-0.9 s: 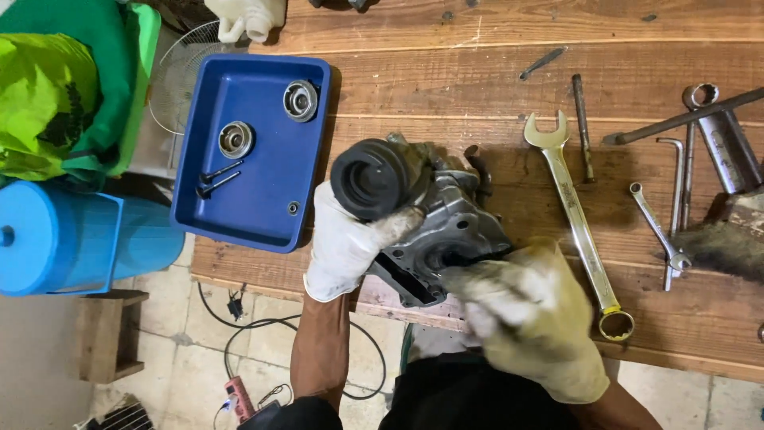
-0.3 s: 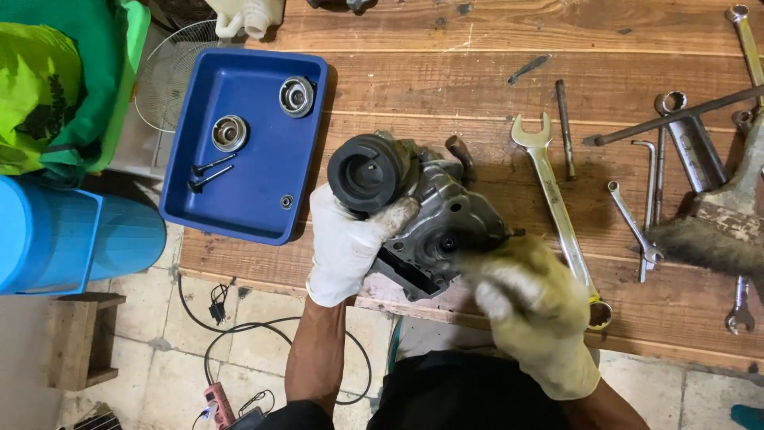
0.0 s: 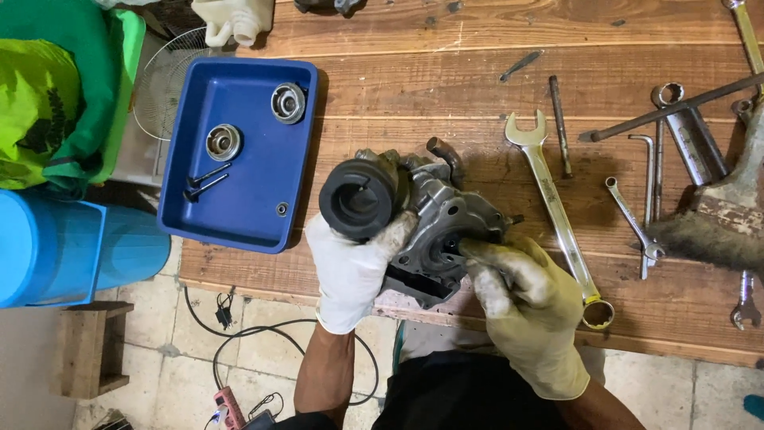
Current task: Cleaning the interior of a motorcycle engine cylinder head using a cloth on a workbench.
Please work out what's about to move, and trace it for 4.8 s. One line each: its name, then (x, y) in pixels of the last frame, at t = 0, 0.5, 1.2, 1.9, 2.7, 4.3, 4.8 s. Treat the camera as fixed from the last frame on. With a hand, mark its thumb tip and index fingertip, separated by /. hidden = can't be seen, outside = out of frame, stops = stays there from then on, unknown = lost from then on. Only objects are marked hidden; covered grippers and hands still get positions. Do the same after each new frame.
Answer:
metal cylinder head with black rubber intake: (412, 222) (417, 223) (413, 218) (418, 221) (422, 222) (435, 219) (428, 221)
left hand: (412, 216)/(378, 169) (420, 220)/(382, 187) (413, 216)/(371, 179) (418, 220)/(377, 185) (420, 224)/(378, 186) (435, 224)/(398, 194) (427, 224)/(386, 189)
right hand: (472, 260)/(493, 256) (472, 274)/(482, 269) (472, 272)/(479, 261) (464, 268)/(478, 258) (470, 271)/(468, 258) (474, 267)/(483, 250) (470, 278)/(479, 268)

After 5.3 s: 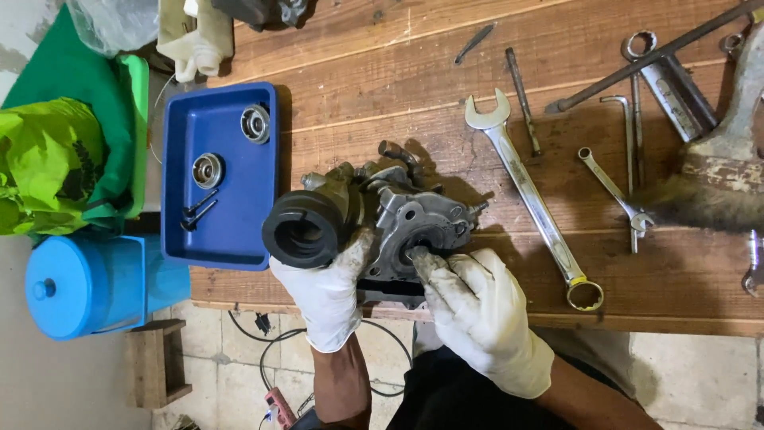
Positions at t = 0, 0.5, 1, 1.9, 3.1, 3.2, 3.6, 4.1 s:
left hand: (371, 228)/(316, 198) (370, 228)/(315, 197) (367, 226)/(312, 195) (366, 228)/(310, 196) (362, 229)/(308, 193) (364, 230)/(311, 194) (368, 231)/(318, 197) (387, 228)/(337, 197)
right hand: (431, 280)/(435, 272) (432, 282)/(436, 267) (429, 288)/(430, 273) (426, 286)/(433, 273) (428, 279)/(431, 264) (420, 279)/(422, 261) (427, 281)/(428, 268) (439, 276)/(440, 264)

